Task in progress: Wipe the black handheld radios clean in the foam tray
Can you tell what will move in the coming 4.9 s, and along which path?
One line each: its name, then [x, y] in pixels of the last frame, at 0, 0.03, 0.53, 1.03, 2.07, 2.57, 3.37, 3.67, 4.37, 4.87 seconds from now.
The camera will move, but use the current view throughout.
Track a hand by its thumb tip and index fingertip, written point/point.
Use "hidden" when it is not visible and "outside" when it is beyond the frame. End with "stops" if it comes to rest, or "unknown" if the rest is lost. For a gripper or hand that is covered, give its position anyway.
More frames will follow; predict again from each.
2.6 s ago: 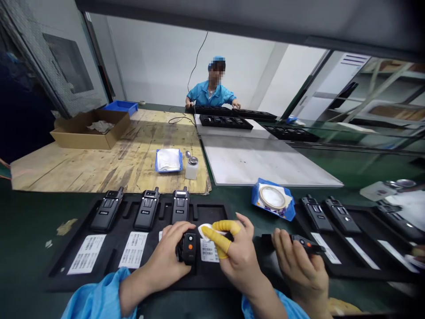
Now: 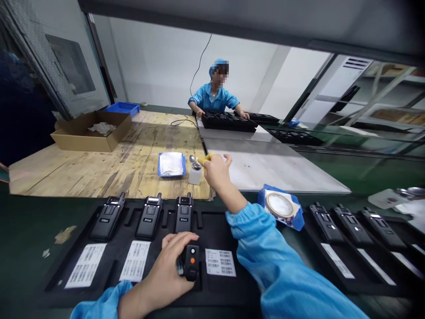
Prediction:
white cleaning wipe: [200, 161] [198, 162] [201, 243] [217, 224] [237, 194] [242, 204] [202, 238] [194, 243] [207, 226] [208, 227]
black handheld radio: [191, 261] [190, 262] [191, 259] [193, 259] [220, 216] stops
black handheld radio: [184, 214] [184, 214] [184, 214] [184, 214] [183, 207] [182, 204] [190, 252] [188, 258] [187, 251] [185, 253]
left hand: [183, 273]/[197, 240] [183, 273]/[197, 240] [186, 270]/[198, 238] [190, 265]/[200, 235] unknown
right hand: [207, 167]/[201, 169] [209, 169]/[200, 170] [218, 256]/[200, 249] [231, 231]/[216, 224] [247, 207]/[242, 196] [250, 212]/[241, 205] [219, 246]/[199, 242] [213, 255]/[195, 250] [223, 233]/[207, 227] [224, 236]/[208, 229]

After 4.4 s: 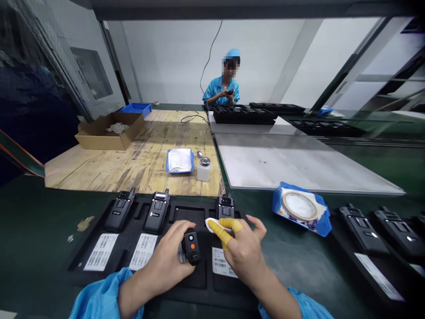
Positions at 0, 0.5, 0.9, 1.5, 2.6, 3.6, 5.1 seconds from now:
white cleaning wipe: [211, 223] [211, 225] [199, 228] [232, 215] [245, 208] [223, 222] [159, 230]
black handheld radio: [191, 247] [190, 248] [193, 249] [189, 245] [190, 213] stops
black handheld radio: [157, 213] [157, 213] [157, 213] [157, 213] [157, 213] [158, 245] [157, 243]
left hand: [184, 256]/[197, 229] [184, 257]/[195, 228] [185, 258]/[199, 230] [187, 255]/[193, 226] [194, 200]/[183, 180] [160, 252]/[162, 222] [161, 251]/[157, 218]
right hand: [227, 232]/[210, 224] [228, 235]/[211, 227] [215, 238]/[200, 233] [245, 224]/[236, 222] [257, 217]/[248, 211] [233, 230]/[227, 227] [171, 236]/[161, 233]

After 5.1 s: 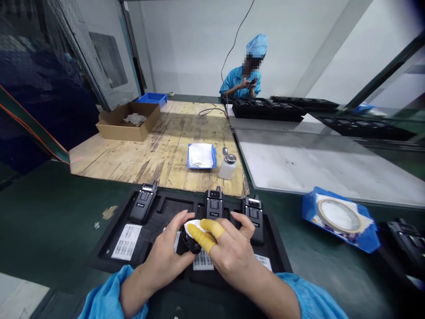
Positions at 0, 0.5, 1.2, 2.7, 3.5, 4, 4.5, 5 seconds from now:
white cleaning wipe: [192, 227] [230, 239] [232, 237] [168, 248] [173, 245] [209, 201] [231, 155] [209, 180]
black handheld radio: [189, 240] [187, 232] [180, 210] [178, 205] stops
black handheld radio: [143, 204] [143, 204] [143, 204] [167, 260] [167, 258] [166, 255] [163, 246] [169, 253]
left hand: [189, 247]/[186, 213] [189, 240]/[179, 203] [191, 199]/[184, 180] [169, 272]/[161, 247] [167, 277]/[153, 245] [167, 274]/[150, 241] [163, 260]/[149, 232] [167, 272]/[160, 236]
right hand: [206, 236]/[193, 230] [249, 250]/[234, 246] [250, 249]/[233, 241] [185, 260]/[173, 257] [188, 256]/[176, 251] [225, 209]/[214, 207] [242, 162]/[234, 163] [224, 187]/[211, 180]

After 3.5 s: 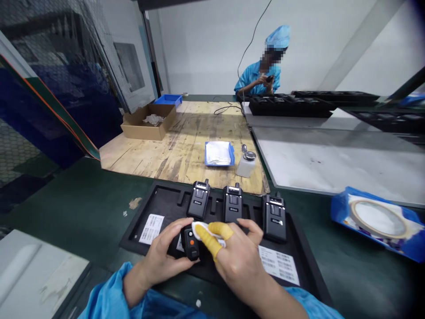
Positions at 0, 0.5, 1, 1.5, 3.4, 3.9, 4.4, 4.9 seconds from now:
white cleaning wipe: [199, 229] [230, 192] [251, 150] [230, 173] [291, 228] [252, 148] [295, 182] [282, 194]
black handheld radio: [190, 243] [187, 241] [186, 232] [189, 241] [167, 186] [164, 190] stops
left hand: [192, 258]/[182, 227] [192, 256]/[178, 223] [188, 244]/[177, 215] [191, 255]/[185, 222] [195, 183]/[185, 172] [263, 274]/[272, 248] [260, 276]/[286, 240] [268, 274]/[289, 238]
right hand: [214, 239]/[201, 235] [247, 201]/[235, 199] [263, 157]/[254, 158] [246, 180]/[231, 173] [316, 242]/[301, 238] [258, 149]/[250, 154] [311, 190]/[297, 183] [295, 201]/[290, 209]

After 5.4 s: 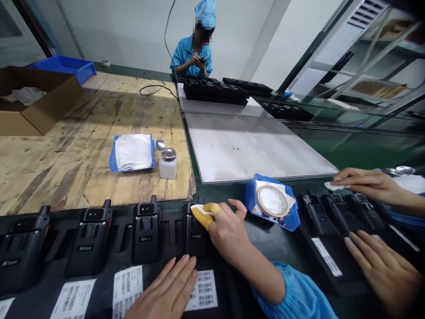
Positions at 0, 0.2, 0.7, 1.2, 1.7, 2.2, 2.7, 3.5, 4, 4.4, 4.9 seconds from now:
white cleaning wipe: [197, 209] [196, 202] [193, 208] [204, 207] [198, 202] [207, 202] [210, 216] [196, 237] [217, 233] [195, 235] [222, 225]
left hand: outside/[204, 274] outside/[199, 273] [195, 316]/[204, 273] [193, 310]/[198, 274] [197, 316]/[197, 273] [197, 313]/[197, 272] [184, 309]/[200, 274] [183, 314]/[200, 276] [182, 309]/[202, 276] stops
right hand: [208, 214]/[205, 222] [208, 210]/[205, 218] [202, 215]/[203, 224] [219, 213]/[217, 224] [206, 208]/[207, 218] [221, 210]/[214, 215] [225, 225]/[214, 225] [212, 250]/[204, 255] [233, 245]/[226, 254] [207, 248]/[202, 254] [239, 238]/[228, 242]

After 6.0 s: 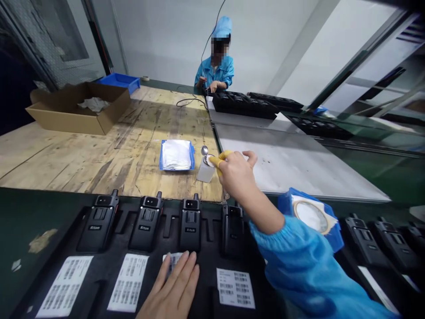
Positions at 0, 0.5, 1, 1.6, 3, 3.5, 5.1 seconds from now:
white cleaning wipe: [210, 159] [195, 203] [201, 200] [205, 200] [201, 200] [205, 201] [201, 196]
left hand: [206, 317]/[199, 270] [191, 292]/[195, 265] [190, 288]/[195, 265] [197, 295]/[195, 264] [203, 303]/[196, 265] [205, 306]/[196, 264] unknown
right hand: [222, 164]/[215, 169] [205, 211]/[205, 219] [208, 205]/[207, 213] [215, 206]/[211, 212] [213, 208]/[209, 215] [216, 208]/[212, 215] [213, 201]/[207, 208]

